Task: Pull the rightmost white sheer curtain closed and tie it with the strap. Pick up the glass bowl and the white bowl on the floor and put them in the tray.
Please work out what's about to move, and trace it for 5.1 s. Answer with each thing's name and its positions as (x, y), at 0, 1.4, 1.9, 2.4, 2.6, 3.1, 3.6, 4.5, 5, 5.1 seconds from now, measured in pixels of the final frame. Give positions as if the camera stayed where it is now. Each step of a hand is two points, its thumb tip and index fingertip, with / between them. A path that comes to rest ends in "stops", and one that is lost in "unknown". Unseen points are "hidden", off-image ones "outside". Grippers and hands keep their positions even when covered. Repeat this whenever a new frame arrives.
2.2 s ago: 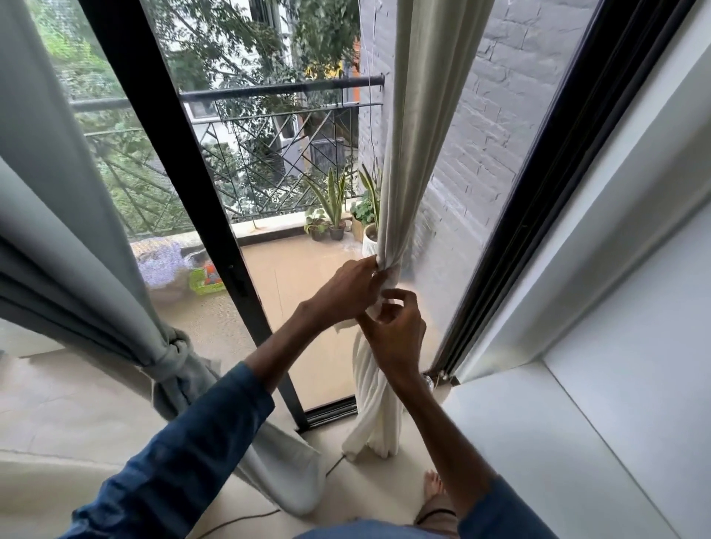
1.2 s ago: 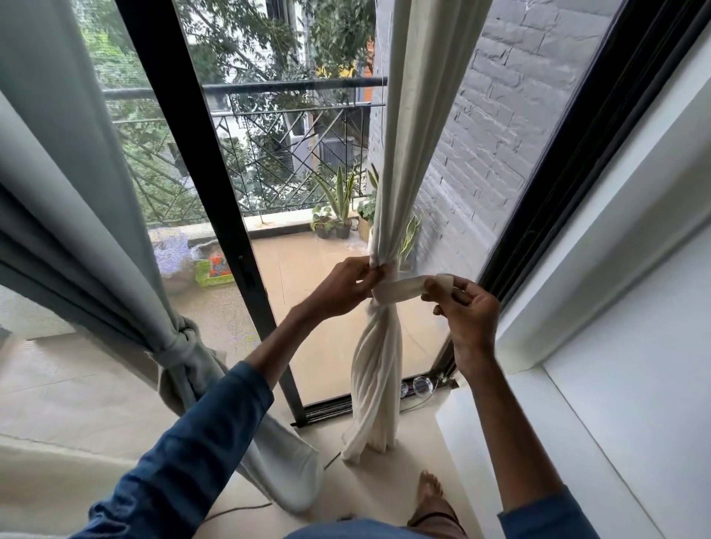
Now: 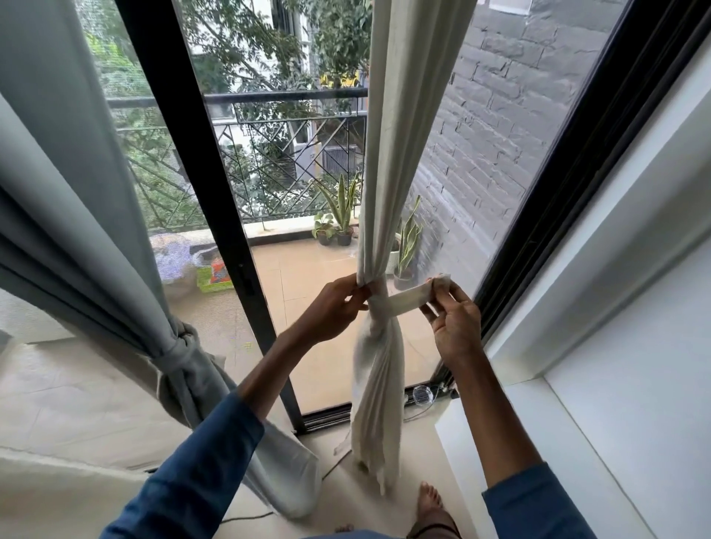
white sheer curtain: (378, 239) (378, 235) (386, 236) (384, 245) (388, 246) (408, 261) (401, 261) (291, 380) (309, 433) (307, 438)
white fabric curtain strap: (404, 300) (372, 289) (371, 283) (370, 295) (371, 294) (391, 305) stops
left hand: (367, 285)/(377, 287) (368, 271)/(377, 269) (365, 277)/(377, 285) (374, 291)/(371, 294) (370, 308)/(372, 267) (389, 321)/(383, 295) (395, 370)/(386, 382) (428, 393)/(426, 402) (418, 409)/(415, 421) (416, 409)/(413, 421)
right hand: (434, 285)/(433, 278) (380, 280)/(383, 272) (378, 279)/(385, 274) (379, 285)/(382, 272) (385, 291)/(388, 272) (400, 323)/(412, 284) (431, 347)/(434, 329) (482, 384)/(479, 380) (423, 407)/(423, 411) (421, 404)/(418, 412)

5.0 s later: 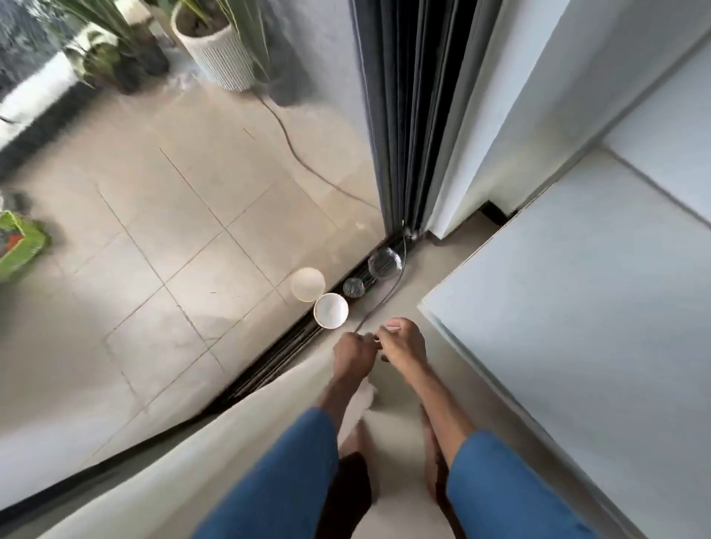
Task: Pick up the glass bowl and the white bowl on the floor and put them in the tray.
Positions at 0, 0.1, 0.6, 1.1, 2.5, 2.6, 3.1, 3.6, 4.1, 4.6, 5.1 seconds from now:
white sheer curtain: (211, 461) (232, 438) (228, 238) stops
clear glass bowl: (384, 263) (384, 263) (384, 264) (384, 278) hidden hidden outside outside outside stops
small clear glass cup: (353, 288) (353, 288) (354, 288) (363, 300) hidden hidden hidden outside outside stops
left hand: (370, 337)/(372, 358) (371, 322)/(375, 341) (355, 290)/(368, 302) (367, 313)/(378, 312) unknown
right hand: (376, 330)/(381, 328) (376, 313)/(378, 319) (387, 270)/(384, 291) (388, 291)/(381, 302) unknown

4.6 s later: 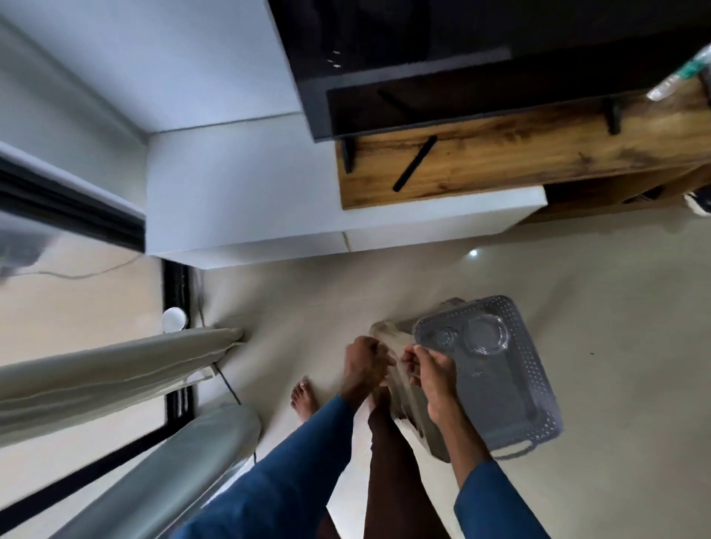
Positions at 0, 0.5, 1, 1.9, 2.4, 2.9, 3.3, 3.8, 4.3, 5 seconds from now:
white sheer curtain: (89, 380) (89, 380) (45, 537) (139, 474) (137, 511) outside outside (52, 390) stops
white bowl: (173, 320) (173, 320) (173, 320) (167, 323) (173, 320) (128, 309) (112, 334) (232, 422) (430, 396) (456, 372)
left hand: (377, 352)/(387, 364) (177, 369)/(189, 378) (129, 328)/(128, 320) (177, 344)/(174, 343) (169, 351)/(171, 352) (124, 350)/(133, 350) (97, 393)/(99, 407) (203, 508)/(214, 512) (343, 450)/(351, 442) (409, 410)/(405, 399)
right hand: (415, 352)/(404, 352) (217, 331)/(209, 339) (156, 320)/(160, 328) (170, 322)/(188, 327) (182, 323)/(184, 333) (140, 310)/(141, 327) (130, 339)/(127, 359) (248, 444)/(247, 464) (435, 418)/(424, 439) (461, 384)/(451, 399)

